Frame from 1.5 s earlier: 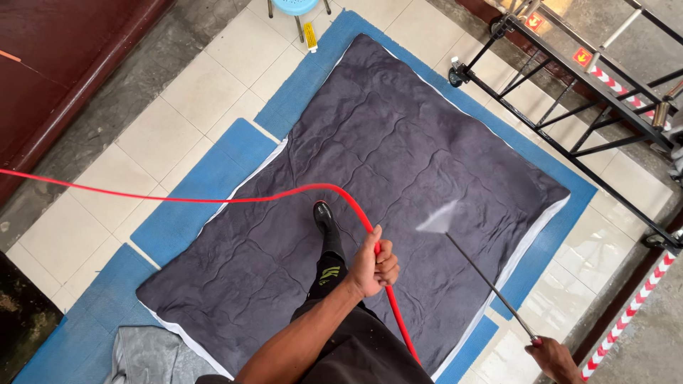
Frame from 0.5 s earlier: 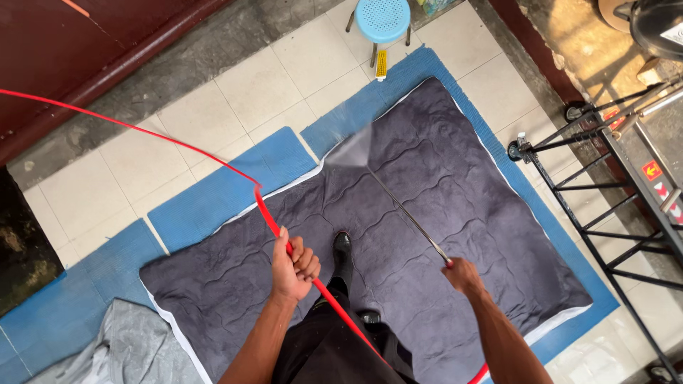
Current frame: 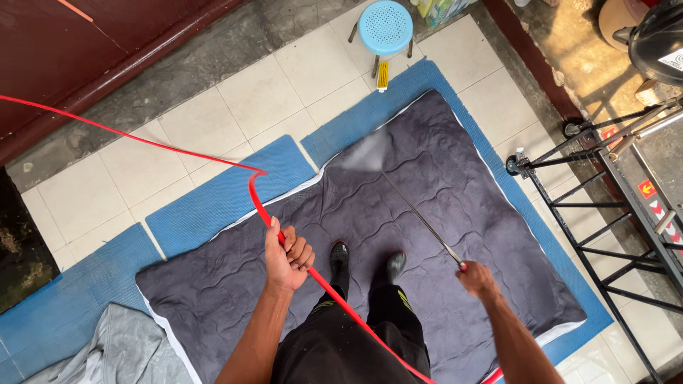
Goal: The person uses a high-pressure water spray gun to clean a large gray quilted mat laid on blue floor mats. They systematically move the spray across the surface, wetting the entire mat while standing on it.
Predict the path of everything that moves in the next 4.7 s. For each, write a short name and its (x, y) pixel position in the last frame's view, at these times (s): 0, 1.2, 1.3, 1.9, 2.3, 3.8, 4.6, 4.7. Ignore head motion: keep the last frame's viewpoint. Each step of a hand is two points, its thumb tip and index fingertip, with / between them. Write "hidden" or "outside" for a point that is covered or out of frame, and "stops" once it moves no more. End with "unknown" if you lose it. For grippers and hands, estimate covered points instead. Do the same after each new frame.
metal spray gun wand: (427, 224) (378, 234) (369, 235) (316, 252) (323, 271) (148, 358) outside outside
red hose: (274, 229) (280, 324) (264, 333) outside outside outside outside outside
left hand: (270, 218)/(284, 248) (272, 321)/(302, 337) (258, 332)/(290, 346) outside outside outside outside outside
right hand: (456, 271)/(462, 274) (428, 243)/(430, 243) (420, 242)/(424, 242) (365, 260)/(369, 256) (363, 281)/(367, 277) (178, 374)/(192, 364) outside outside

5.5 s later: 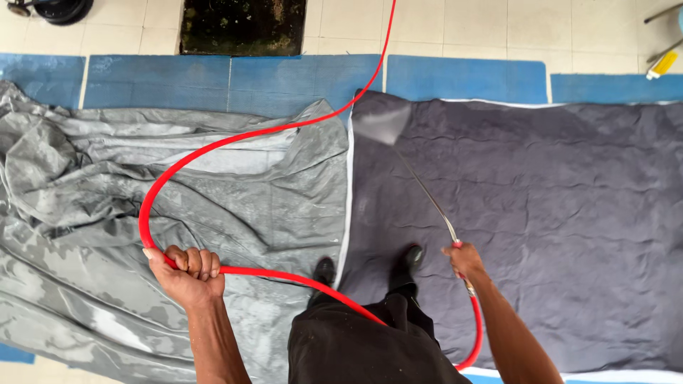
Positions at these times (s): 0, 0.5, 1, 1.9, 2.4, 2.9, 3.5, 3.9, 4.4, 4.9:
metal spray gun wand: (432, 201) (401, 218) (386, 340) outside outside (414, 252) (403, 330) (390, 273) (393, 188) (414, 199)
red hose: (155, 252) (128, 224) (183, 198) (263, 234) (249, 216) (191, 202) (209, 193) (182, 191) (141, 191) (168, 176)
left hand: (140, 254)/(180, 271) (115, 222)/(146, 245) (173, 192)/(191, 220) (259, 226)/(258, 259) (244, 209)/(248, 242) (181, 193)/(200, 225) (202, 183)/(216, 214) (173, 183)/(191, 213) (126, 184)/(152, 215) (156, 167)/(178, 200)
right hand: (442, 249)/(448, 256) (406, 274)/(413, 284) outside outside outside (408, 298)/(410, 299) (396, 383)/outside (386, 321)/(391, 328) (389, 227)/(397, 231) (409, 225)/(417, 231)

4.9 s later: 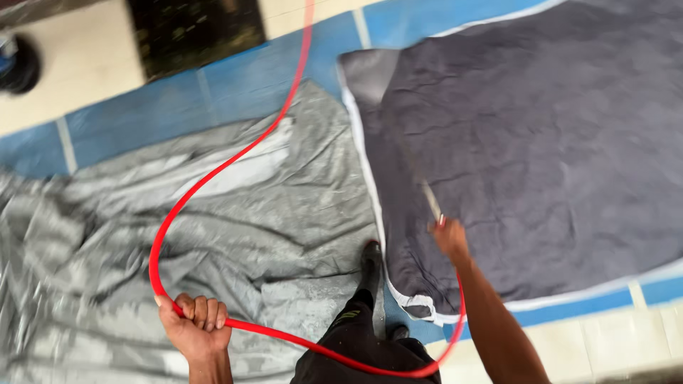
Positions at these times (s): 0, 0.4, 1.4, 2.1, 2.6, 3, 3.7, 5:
metal spray gun wand: (424, 187) (506, 364) (475, 161) (540, 270) (501, 197) (493, 168) (512, 145) (560, 237)
red hose: (168, 302) (289, 231) (214, 218) (323, 198) (314, 160) (315, 151) (306, 146) (451, 77)
left hand: (152, 300)/(188, 318) (279, 227)/(296, 254) (202, 217)/(229, 245) (319, 191)/(331, 219) (306, 151)/(324, 179) (304, 143)/(327, 169) (295, 139)/(319, 165) (446, 69)/(457, 97)
right hand: (427, 216)/(439, 218) outside (476, 206)/(483, 210) (542, 316)/(544, 318) (510, 230)/(514, 233) (497, 207)/(499, 213) (507, 177)/(505, 187) (554, 282)/(552, 291)

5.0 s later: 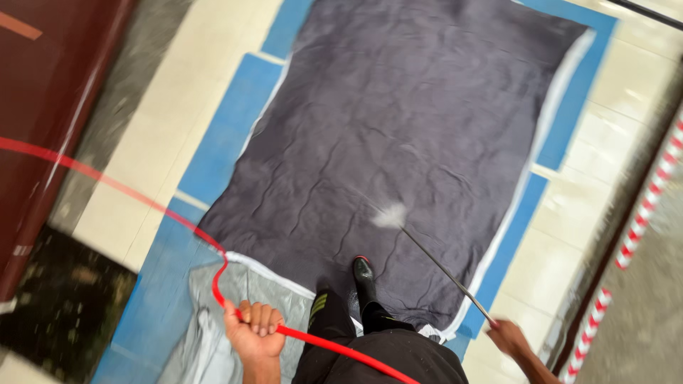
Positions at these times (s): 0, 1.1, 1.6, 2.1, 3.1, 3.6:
metal spray gun wand: (450, 276) (383, 144) (472, 194) (469, 182) (452, 167) (458, 160)
red hose: (231, 308) (198, 141) (253, 100) (280, 93) stops
left hand: (224, 303)/(246, 320) (193, 132)/(204, 152) (252, 91)/(258, 110) (285, 89)/(287, 107) (274, 80)/(280, 99) (276, 81)/(282, 100)
right hand: (476, 325)/(484, 331) (406, 185)/(407, 186) (488, 233)/(488, 244) (491, 219)/(491, 226) (471, 192)/(473, 206) (476, 185)/(479, 195)

